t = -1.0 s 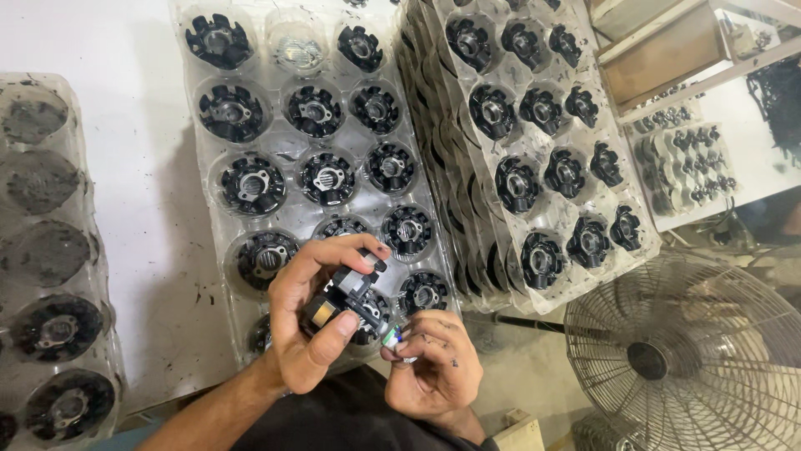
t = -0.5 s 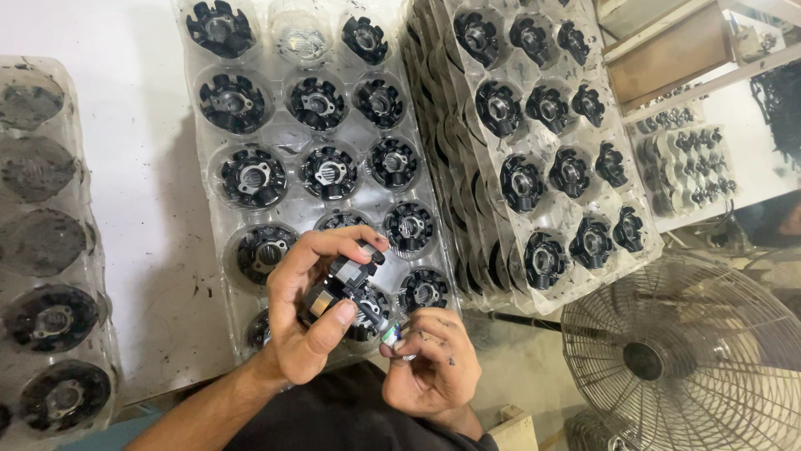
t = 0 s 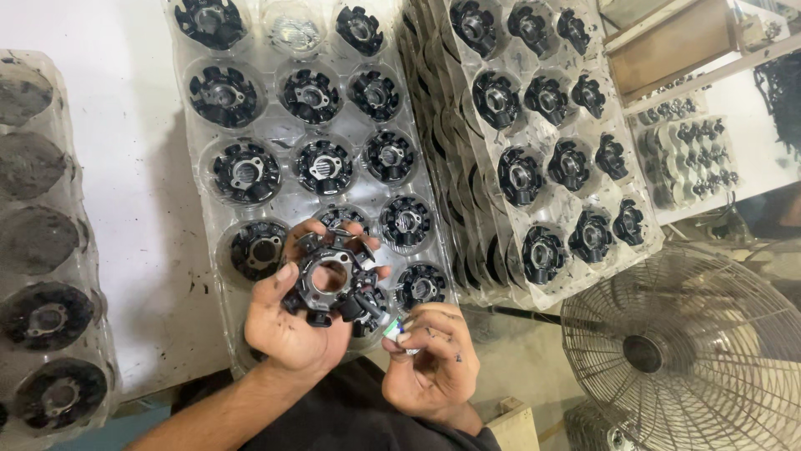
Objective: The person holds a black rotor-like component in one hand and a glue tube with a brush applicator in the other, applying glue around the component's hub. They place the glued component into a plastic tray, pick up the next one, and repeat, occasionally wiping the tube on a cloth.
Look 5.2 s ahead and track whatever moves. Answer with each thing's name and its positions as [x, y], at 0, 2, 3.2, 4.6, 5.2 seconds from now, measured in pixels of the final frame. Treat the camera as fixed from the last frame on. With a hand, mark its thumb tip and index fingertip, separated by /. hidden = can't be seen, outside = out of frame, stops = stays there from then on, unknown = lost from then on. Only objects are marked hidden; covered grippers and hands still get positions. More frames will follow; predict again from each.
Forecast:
small glue tube with dark nozzle: [394, 330] [422, 299] [403, 310] [368, 346] [377, 338]
black rotor with metal hub: [329, 277] hidden [294, 21] stops
black rotor with metal hub: [374, 94] [374, 94] [316, 231] [311, 290] [321, 291]
right hand: [392, 328]/[410, 336] [418, 303]/[435, 308] [400, 315]/[418, 316] [372, 339]/[381, 352] [376, 332]/[393, 346]

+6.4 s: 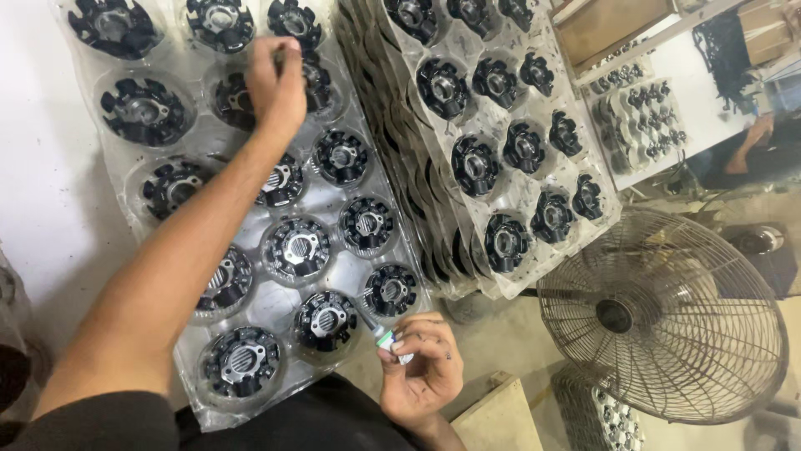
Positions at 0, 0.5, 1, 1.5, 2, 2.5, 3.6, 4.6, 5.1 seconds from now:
small glue tube with dark nozzle: [386, 338] [412, 331] [419, 311] [352, 347] [342, 366] [350, 363] [361, 354] [397, 328] [397, 339]
black rotor with metal hub: [294, 21] [294, 21] [312, 161] [247, 292] [277, 340] [282, 329] [295, 314] [293, 102] [302, 35]
left hand: [294, 54]/[294, 51] [329, 43]/[289, 13] [333, 184]/[291, 152] [213, 293]/[248, 238] [279, 348]/[306, 297] [279, 323]/[309, 282] [255, 291]/[298, 268] [266, 66]/[284, 72] [301, 1]/outside
right hand: [382, 342]/[401, 346] [408, 335]/[424, 339] [411, 322]/[434, 320] [354, 348]/[370, 354] [350, 362]/[358, 372] [356, 354]/[365, 368] [357, 346]/[377, 361] [395, 332]/[410, 333] [397, 343]/[411, 345]

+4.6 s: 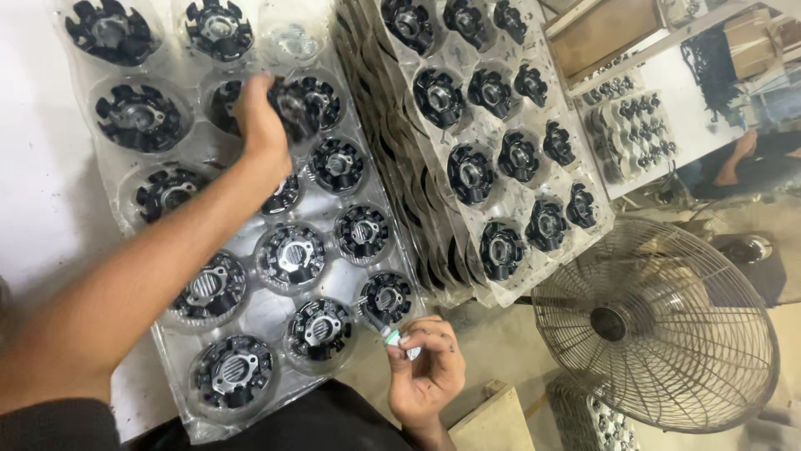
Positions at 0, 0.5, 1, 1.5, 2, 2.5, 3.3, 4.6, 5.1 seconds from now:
small glue tube with dark nozzle: [393, 337] [393, 349] [211, 425] outside outside outside outside outside outside
black rotor with metal hub: [290, 110] [300, 44] [166, 42] hidden hidden hidden hidden hidden hidden
left hand: [264, 74]/[282, 80] [299, 11]/[306, 1] outside outside outside outside outside outside outside
right hand: [391, 341]/[406, 343] [392, 352]/[407, 354] [214, 429]/[233, 426] outside outside outside outside outside outside

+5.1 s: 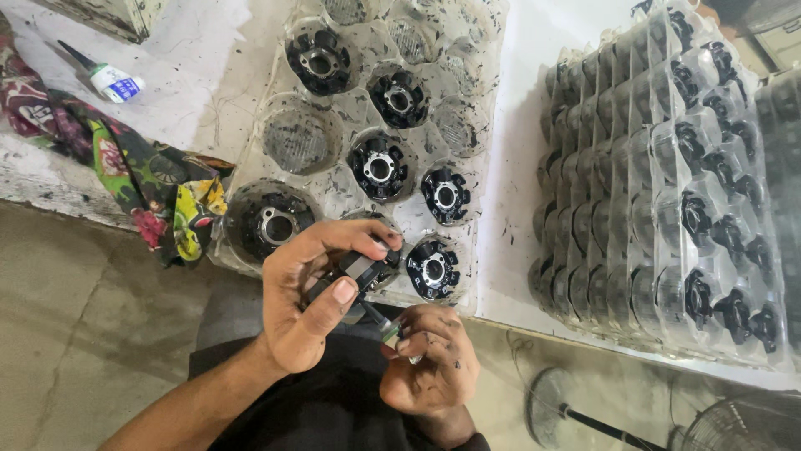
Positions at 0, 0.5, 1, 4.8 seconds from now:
small glue tube with dark nozzle: [392, 335] [396, 336] [417, 333] [393, 319]
left hand: [345, 285]/[372, 251] [308, 264]/[345, 232] [303, 265]/[349, 237] [211, 135]/[197, 89]
right hand: [399, 334]/[412, 342] [397, 336]/[418, 345] [414, 336]/[435, 348] [392, 327]/[412, 328]

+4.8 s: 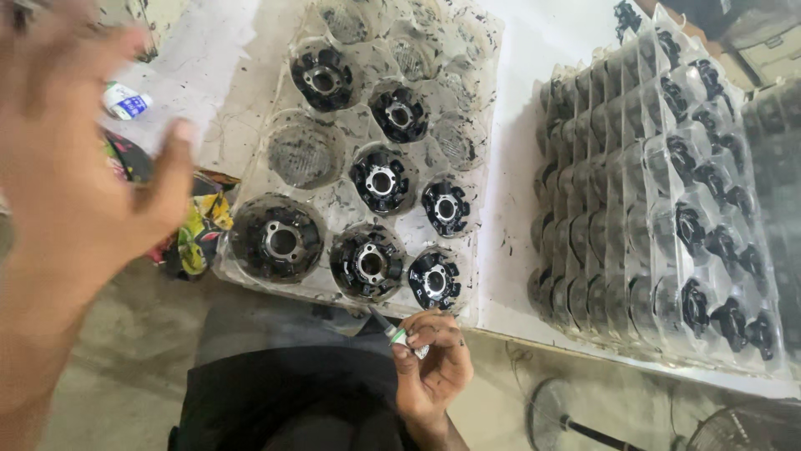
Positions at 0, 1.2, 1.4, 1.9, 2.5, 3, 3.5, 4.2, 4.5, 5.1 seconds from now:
small glue tube with dark nozzle: [397, 335] [439, 359] [436, 351] [430, 338] [429, 338] [429, 339] [427, 323] [424, 360] stops
black rotor with metal hub: [323, 79] [302, 227] [309, 228] [351, 212] [383, 280] [382, 280] [379, 273] [404, 320] [402, 315] [403, 294]
left hand: [221, 154]/[207, 110] [284, 169]/[302, 162] [260, 182]/[298, 174] [304, 187]/[360, 152] [345, 242]/[398, 232] [347, 243]/[399, 237] [340, 240]/[392, 226] [408, 346]/[436, 285] [406, 330]/[432, 278] [409, 306]/[428, 265]
right hand: [396, 343]/[416, 343] [433, 358]/[455, 373] [439, 356]/[453, 361] [427, 340]/[451, 352] [433, 340]/[453, 351] [430, 339]/[453, 349] [430, 331]/[448, 329] [432, 368]/[449, 368] stops

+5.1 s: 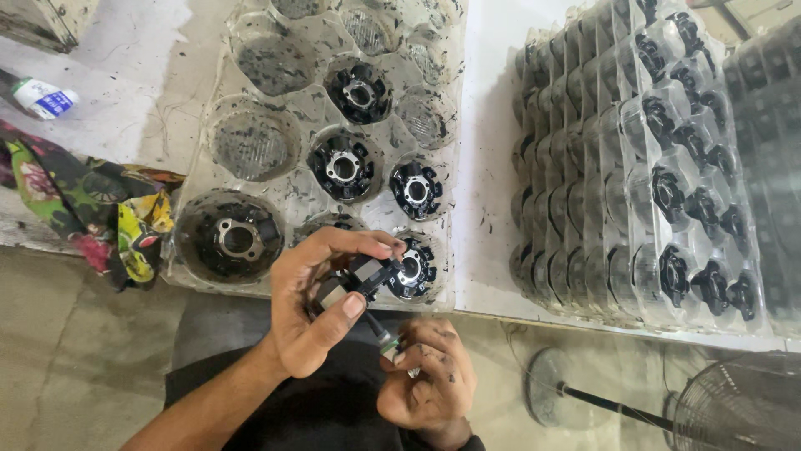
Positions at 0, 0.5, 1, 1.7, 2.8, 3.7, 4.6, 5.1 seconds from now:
small glue tube with dark nozzle: [389, 346] [387, 342] [400, 352] [379, 346] [425, 332] [396, 343] [388, 354] [383, 356]
black rotor with metal hub: [354, 283] [346, 278] [188, 271] outside hidden hidden hidden hidden
black rotor with metal hub: [343, 165] [343, 165] [343, 165] [343, 165] [343, 165] [338, 251] [361, 282] [353, 276]
left hand: [356, 296]/[378, 250] [318, 273]/[351, 238] [132, 272]/[164, 229] outside [368, 211]/[337, 175] [288, 227]/[344, 202] [347, 311]/[389, 266] [338, 296]/[379, 258]
right hand: [399, 351]/[408, 353] [393, 342]/[411, 349] [397, 360]/[421, 361] [376, 351]/[400, 350] [412, 331]/[425, 319] [382, 340]/[401, 329] [384, 349]/[392, 340] [378, 348]/[387, 345]

